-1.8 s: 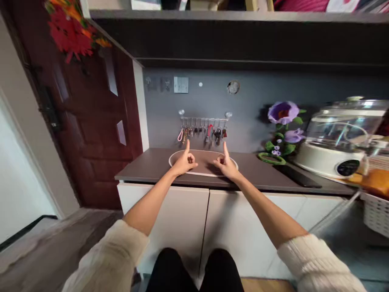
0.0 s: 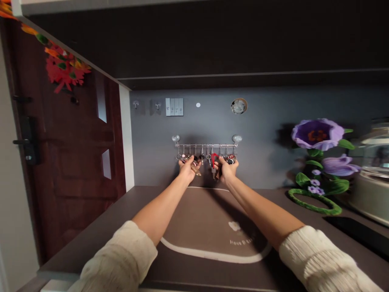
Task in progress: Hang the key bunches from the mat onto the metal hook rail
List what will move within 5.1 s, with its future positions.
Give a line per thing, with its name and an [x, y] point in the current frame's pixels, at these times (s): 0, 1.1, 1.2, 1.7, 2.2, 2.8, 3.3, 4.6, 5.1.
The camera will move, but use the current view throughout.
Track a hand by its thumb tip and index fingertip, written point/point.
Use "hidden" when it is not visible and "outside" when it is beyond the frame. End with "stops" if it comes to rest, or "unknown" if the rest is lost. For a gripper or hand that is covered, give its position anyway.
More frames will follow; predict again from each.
key bunch with pink loop strap: [183, 159] [190, 185] [181, 198] [181, 198] [181, 198] [181, 198] [181, 198] [181, 198] hidden
black-headed key bunch: [202, 158] [202, 158] [202, 158] [203, 162] [210, 149] hidden hidden hidden hidden
key bunch with brown braided strap: hidden [194, 199] [188, 214] stops
key bunch with red cord: [213, 161] [213, 161] [213, 161] [213, 159] [214, 151] [217, 212] stops
bulky dark key bunch: [226, 161] [231, 195] [227, 207] stops
left hand: [194, 155]/[187, 158] [196, 194]/[196, 185] [192, 193]/[191, 184] [201, 216]/[203, 201] [200, 220]/[203, 201] [195, 200]/[192, 192] [177, 179]/[173, 204] [183, 178]/[181, 185] [192, 196]/[191, 197]
right hand: [219, 156]/[230, 157] [223, 189]/[216, 179] [223, 189]/[221, 185] [198, 160]/[207, 160] [209, 145]/[209, 147] [220, 193]/[217, 190] [222, 177]/[226, 205] [205, 176]/[204, 181] [202, 191]/[198, 188]

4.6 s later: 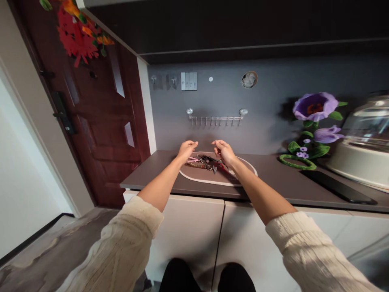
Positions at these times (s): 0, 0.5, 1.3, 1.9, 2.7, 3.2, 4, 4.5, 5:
key bunch with pink loop strap: [192, 161] hidden hidden [201, 155] [201, 156] [198, 139] [190, 131] [190, 134] [190, 135]
left hand: [198, 142]/[196, 147] [204, 156]/[203, 157] [201, 152]/[201, 154] [202, 148]/[202, 149] [201, 147]/[202, 150] [187, 145]/[188, 149] stops
right hand: [215, 140]/[213, 144] [211, 153]/[208, 151] [208, 155]/[206, 155] [203, 153]/[203, 154] [206, 146]/[207, 148] [201, 128]/[203, 131] [195, 123]/[194, 124] [195, 126]/[195, 127] [198, 129]/[197, 130]

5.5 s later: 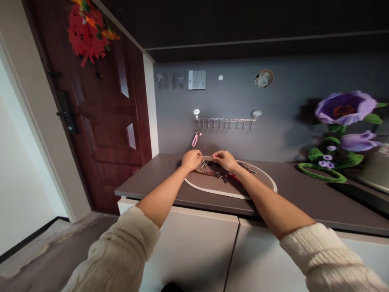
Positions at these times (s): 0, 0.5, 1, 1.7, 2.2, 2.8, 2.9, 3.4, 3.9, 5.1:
small silver key bunch: [205, 166] [205, 166] [204, 164] [208, 162] [209, 159] [210, 156] [211, 155] [208, 136] [202, 130] [202, 137]
left hand: [201, 157]/[202, 158] [204, 159]/[203, 160] [204, 161]/[204, 161] [208, 155]/[208, 157] [208, 152]/[208, 153] [208, 149]/[210, 151] [205, 147]/[208, 151] [202, 150]/[203, 153] [202, 151]/[202, 154] [204, 153]/[204, 155]
right hand: [212, 158]/[212, 158] [215, 164]/[212, 164] [215, 165]/[212, 165] [211, 161]/[212, 161] [210, 156]/[211, 156] [212, 151]/[213, 153] [212, 150]/[214, 152] [211, 131]/[211, 132] [207, 126]/[205, 126] [212, 135]/[211, 135]

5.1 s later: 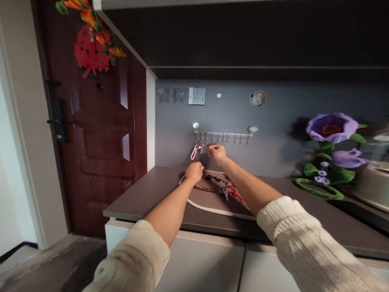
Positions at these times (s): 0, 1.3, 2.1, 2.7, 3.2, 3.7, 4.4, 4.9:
black-headed key bunch: hidden [211, 178] [209, 171] [210, 171] [212, 173] [214, 174] [213, 165] [208, 147]
left hand: [203, 167]/[203, 169] [207, 179]/[206, 181] [207, 166]/[206, 168] [206, 164]/[206, 168] [208, 168]/[207, 174] [212, 169]/[212, 172] [209, 162]/[210, 164] [207, 167]/[208, 169]
right hand: [210, 148]/[209, 148] [215, 175]/[213, 176] [210, 174]/[210, 170] [213, 168]/[211, 168] [215, 166]/[214, 166] [214, 167]/[213, 166] [215, 162]/[215, 163] [211, 142]/[210, 143]

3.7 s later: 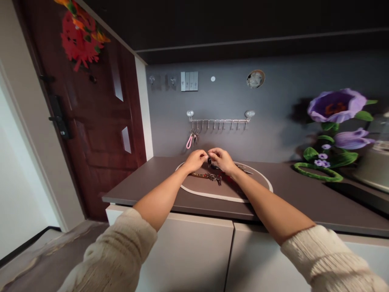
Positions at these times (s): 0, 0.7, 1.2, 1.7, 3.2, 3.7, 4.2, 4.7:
black-headed key bunch: [209, 161] [207, 152] [203, 135] stops
left hand: [207, 156]/[207, 159] [204, 150]/[205, 151] [203, 155]/[204, 157] [202, 157]/[204, 159] [206, 162]/[209, 161] [211, 164]/[215, 165] [211, 165]/[212, 166] [210, 162]/[211, 163]
right hand: [209, 154]/[208, 153] [210, 149]/[211, 151] [206, 130]/[205, 131] [203, 128]/[202, 129] [221, 160]/[220, 161] [221, 164]/[218, 163] stops

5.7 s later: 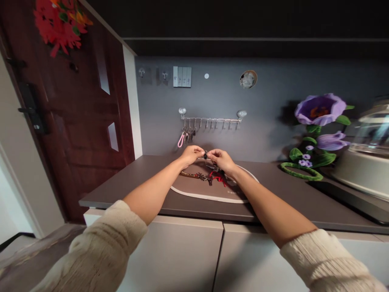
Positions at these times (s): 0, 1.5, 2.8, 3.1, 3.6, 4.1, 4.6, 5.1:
black-headed key bunch: [205, 157] [201, 130] [199, 133] stops
key bunch with brown braided strap: [195, 175] [195, 175] [195, 175] [195, 175] [195, 175] [200, 173] [195, 166] [191, 167]
left hand: [205, 153]/[205, 153] [191, 160]/[191, 162] [193, 160]/[195, 161] [199, 164]/[200, 165] [202, 174]/[202, 174] [202, 170]/[202, 171] [198, 159]/[197, 161] [197, 154]/[197, 155]
right hand: [207, 154]/[208, 156] [204, 127]/[203, 127] [207, 136]/[205, 137] [209, 148]/[207, 150] [208, 164]/[206, 165] [207, 165]/[205, 165] [206, 164]/[204, 164] [203, 159]/[202, 159]

